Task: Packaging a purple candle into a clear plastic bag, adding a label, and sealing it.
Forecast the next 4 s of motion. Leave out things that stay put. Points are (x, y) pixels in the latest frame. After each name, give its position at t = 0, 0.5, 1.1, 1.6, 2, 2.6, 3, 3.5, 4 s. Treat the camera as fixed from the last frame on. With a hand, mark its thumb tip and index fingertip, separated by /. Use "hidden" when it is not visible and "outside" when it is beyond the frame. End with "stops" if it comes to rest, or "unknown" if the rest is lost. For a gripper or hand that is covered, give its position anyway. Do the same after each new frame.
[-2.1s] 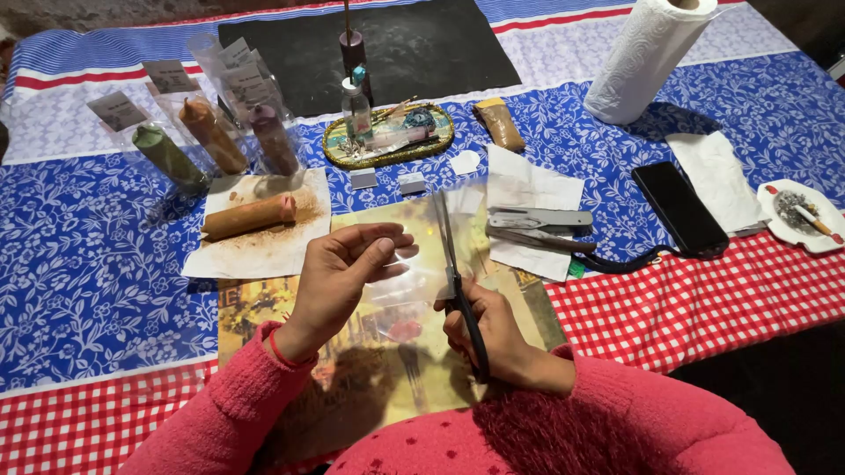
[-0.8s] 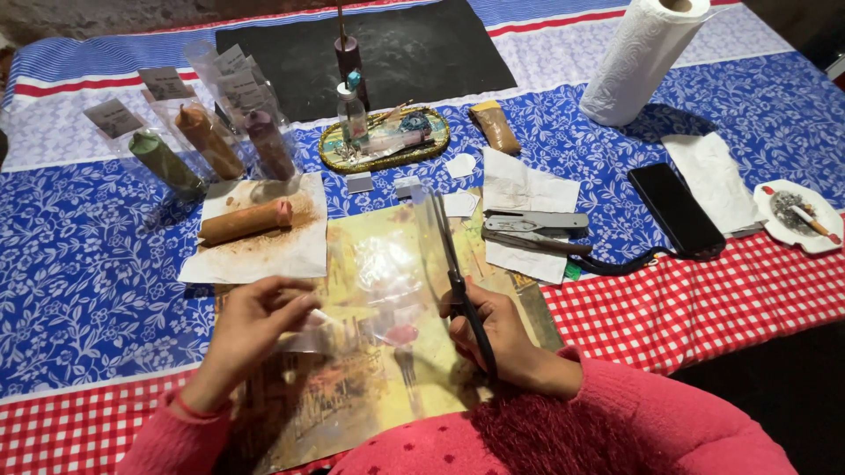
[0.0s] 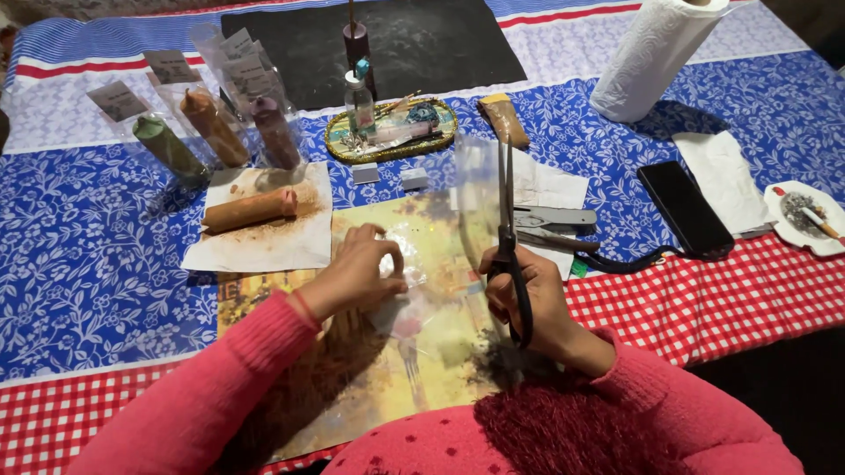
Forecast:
black-handled scissors: (507, 243) (511, 240) (512, 237) (509, 234) (509, 234) (499, 239) (482, 251) (458, 287) (466, 291)
clear plastic bag: (478, 198) (491, 197) (493, 195) (492, 193) (492, 192) (475, 203) (461, 215) (434, 253) (431, 279)
large clear plastic offcut: (409, 290) (429, 291) (406, 270) (412, 290) (416, 289) (166, 301) (150, 287) stops
left hand: (408, 288)/(397, 269) (421, 308)/(410, 254) (388, 233)/(383, 227) (401, 297)/(380, 270) (402, 311)/(381, 276) (171, 298)/(165, 285) (189, 251)/(138, 206) (422, 264)/(450, 219) (420, 267)/(427, 256)
right hand: (500, 279)/(483, 274) (507, 277)/(486, 272) (502, 268)/(488, 266) (498, 264)/(486, 266) (501, 268)/(486, 265) (492, 274)/(482, 280) (479, 286)/(466, 287) (458, 327)/(449, 319) (494, 326)/(464, 335)

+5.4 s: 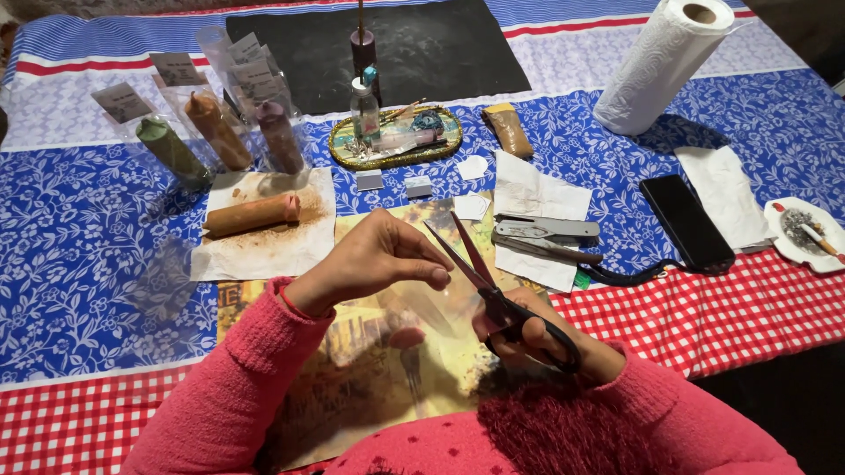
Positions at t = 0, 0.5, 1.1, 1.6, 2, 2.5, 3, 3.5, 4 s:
black-handled scissors: (492, 296) (493, 294) (482, 290) (562, 217) (537, 223) stops
clear plastic bag: (436, 306) (437, 310) (441, 320) (428, 287) (449, 293) (453, 257) (446, 258) (433, 275) (412, 280)
small clear plastic offcut: hidden hidden hidden (418, 264) (438, 281) (275, 261) (169, 286) (155, 287) (146, 282)
left hand: (439, 276)/(448, 266) (443, 279)/(449, 272) (449, 293)/(456, 287) (413, 243)/(416, 242) (429, 257)/(433, 261) (266, 246)/(274, 243) (173, 287)/(151, 286) (146, 282)/(93, 275) (406, 250)/(396, 247)
right hand: (542, 323)/(499, 343) (533, 325)/(501, 344) (531, 319)/(487, 337) (560, 238)/(591, 215) (492, 290)/(480, 235) (489, 245)/(484, 238) (480, 228)/(478, 235) (467, 236)/(467, 243) (428, 250)/(440, 256)

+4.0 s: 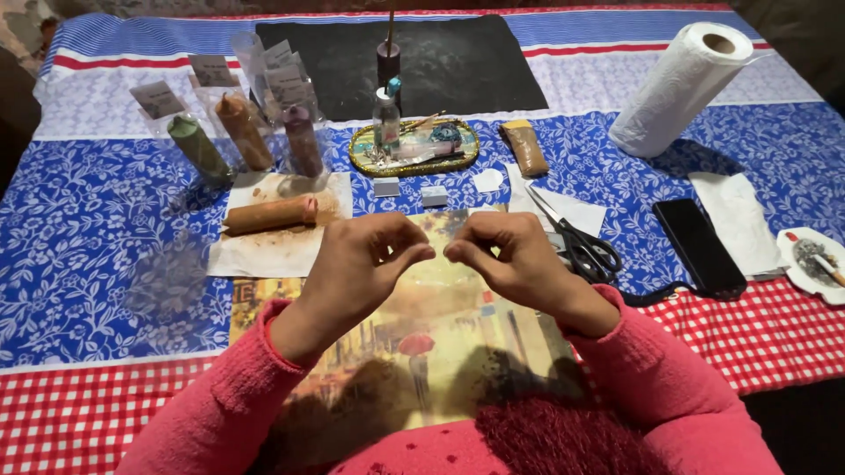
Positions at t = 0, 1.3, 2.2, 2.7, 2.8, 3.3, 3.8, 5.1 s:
clear plastic bag: (436, 280) (418, 407) (433, 366) (436, 370) (428, 359) (435, 363) (428, 357) (428, 326)
left hand: (433, 249)/(423, 245) (405, 400)/(408, 386) (398, 383)/(403, 358) (408, 340)/(405, 324) (403, 343)/(404, 334) (397, 366)/(397, 347) (398, 370)/(405, 349) (425, 347)/(426, 313)
right hand: (452, 251)/(463, 257) (480, 389)/(473, 392) (463, 365)/(445, 346) (482, 352)/(479, 342) (473, 352)/(471, 339) (466, 360)/(454, 348) (470, 388)/(450, 373) (461, 323)/(457, 304)

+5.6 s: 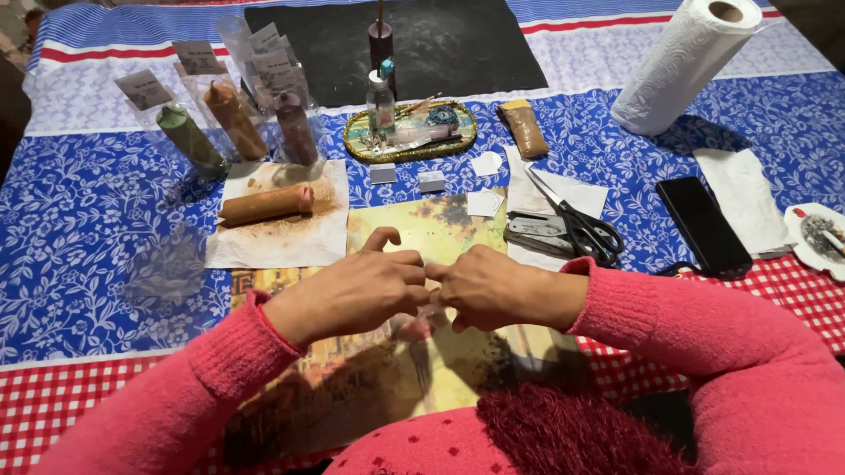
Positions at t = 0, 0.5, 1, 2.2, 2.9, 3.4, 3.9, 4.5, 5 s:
purple candle: (380, 47) (380, 47) (380, 48) (474, 55) (415, 230) (419, 235) (404, 252) (405, 265) (401, 263)
clear plastic bag: (422, 317) (423, 300) (409, 291) (407, 288) (413, 304) (413, 303) (411, 292) (409, 281) (404, 268)
left hand: (422, 322)/(431, 309) (405, 305)/(403, 307) (388, 295)/(399, 296) (387, 280)/(391, 283) (387, 286)/(391, 290) (393, 293)/(389, 290) (387, 281)/(382, 276) (389, 272)/(383, 265) (397, 243)/(392, 238)
right hand: (462, 333)/(445, 306) (479, 96)/(466, 96) (373, 14)/(377, 14) (483, 20)/(493, 14) (452, 164)/(457, 162) (452, 179)/(454, 180) (412, 224)/(418, 217) (410, 248)/(413, 238) (407, 234)/(410, 222)

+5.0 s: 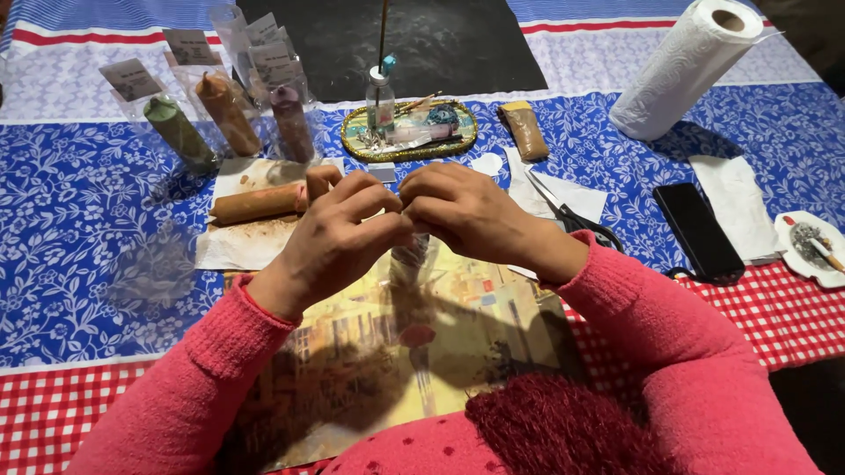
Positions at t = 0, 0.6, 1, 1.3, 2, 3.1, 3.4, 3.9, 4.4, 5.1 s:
left hand: (403, 236)/(398, 231) (409, 238)/(407, 232) (395, 252)/(386, 238) (397, 248)/(386, 236) (397, 249)/(386, 236) (396, 249)/(385, 241) (392, 247)/(388, 244) (385, 245)/(384, 246) stops
right hand: (412, 227)/(416, 214) (413, 229)/(417, 222) (420, 246)/(427, 222) (455, 262)/(455, 258) (449, 289)/(442, 281) (452, 282)/(450, 273) (436, 224)/(433, 212) (418, 236)/(414, 228) (405, 238)/(400, 230) (414, 229)/(405, 223)

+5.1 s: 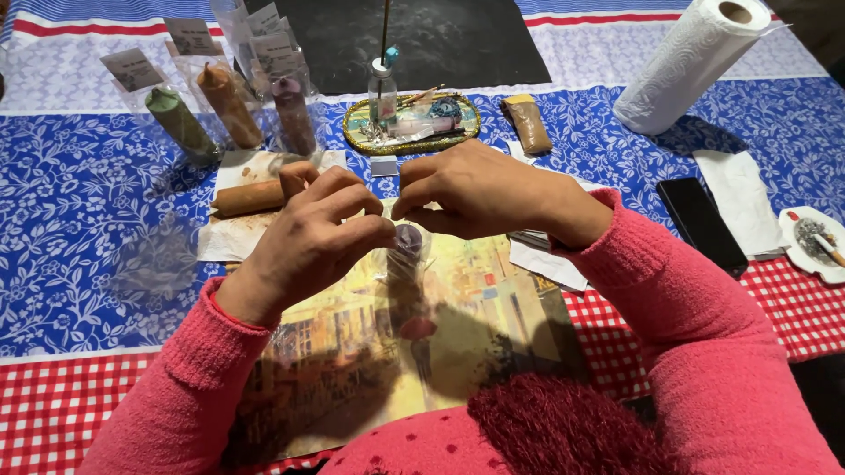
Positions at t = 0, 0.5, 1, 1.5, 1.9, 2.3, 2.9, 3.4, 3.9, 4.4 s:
clear plastic bag: (407, 248) (407, 244) (409, 234) stops
left hand: (390, 243)/(382, 237) (391, 240)/(378, 231) (388, 234)/(366, 219) (391, 232)/(375, 215) (392, 230)/(370, 212) (392, 235)/(393, 197) (408, 215)/(398, 205) (403, 214)/(390, 199) (387, 207)/(379, 191) (367, 184)/(357, 159)
right hand: (415, 222)/(406, 217) (448, 229)/(435, 214) (450, 204)/(448, 200) (450, 200)/(450, 189) (450, 212)/(455, 193) (446, 213)/(451, 198) (440, 204)/(431, 179) (436, 211)/(433, 187) (451, 194)/(449, 173) (456, 193)/(472, 172)

